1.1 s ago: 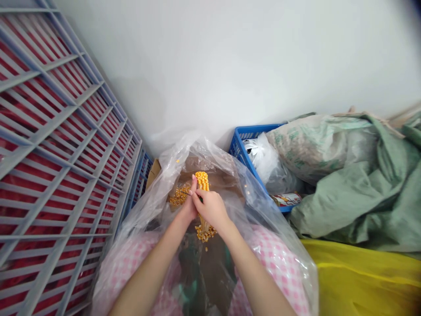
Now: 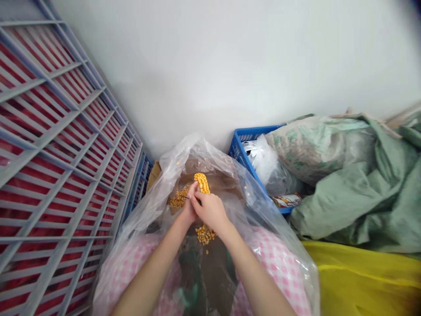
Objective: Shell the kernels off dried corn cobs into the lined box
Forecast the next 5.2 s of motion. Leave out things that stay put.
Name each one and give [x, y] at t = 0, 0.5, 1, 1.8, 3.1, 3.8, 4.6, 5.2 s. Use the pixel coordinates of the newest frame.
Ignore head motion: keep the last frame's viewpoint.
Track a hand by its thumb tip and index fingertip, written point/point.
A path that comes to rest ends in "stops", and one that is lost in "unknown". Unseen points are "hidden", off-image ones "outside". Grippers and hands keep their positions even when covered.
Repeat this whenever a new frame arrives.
dried yellow corn cob: [203, 194] [197, 210] [188, 207] [190, 206] stops
thin metal pick tool: [189, 197] [188, 198] [185, 195] [180, 197] stops
left hand: [196, 180]/[204, 177] [195, 186]/[201, 184] [186, 186]/[194, 189] [183, 180]/[196, 182] [194, 183]/[202, 183] [195, 185]/[200, 184] [194, 186]/[198, 185] [194, 183]/[200, 179]

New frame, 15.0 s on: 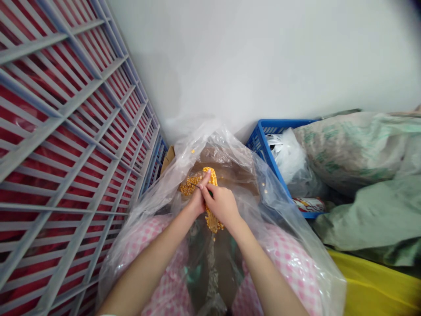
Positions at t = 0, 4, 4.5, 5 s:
thin metal pick tool: [199, 187] [214, 189] stops
right hand: [202, 188]/[203, 196] [218, 189]/[219, 201] stops

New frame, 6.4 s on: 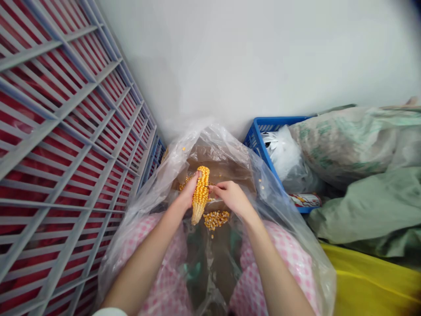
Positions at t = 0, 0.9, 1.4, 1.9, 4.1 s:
dried yellow corn cob: [201, 194] [194, 184] [200, 189] stops
thin metal pick tool: [209, 187] [202, 181] [207, 188] [205, 186] [198, 185]
left hand: [199, 172]/[211, 180] [191, 161]/[200, 166] [197, 167]/[203, 173] [199, 171]/[209, 176] [200, 169]/[209, 172]
right hand: [210, 187]/[214, 198] [205, 182]/[212, 195] [209, 189]/[212, 196] [206, 187]/[207, 198] [206, 179]/[206, 180]

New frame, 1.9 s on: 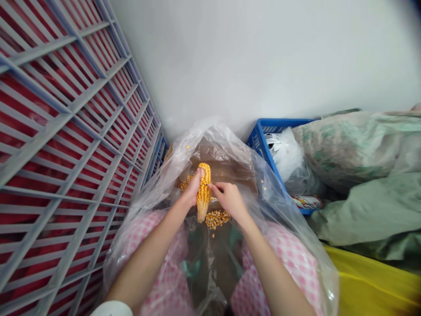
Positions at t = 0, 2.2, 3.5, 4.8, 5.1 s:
dried yellow corn cob: [203, 191] [204, 190] hidden [199, 179] [203, 183]
right hand: [210, 185]/[211, 196] [211, 178]/[210, 179] [214, 186]/[215, 187] [217, 180]/[218, 186] [218, 188]/[219, 194]

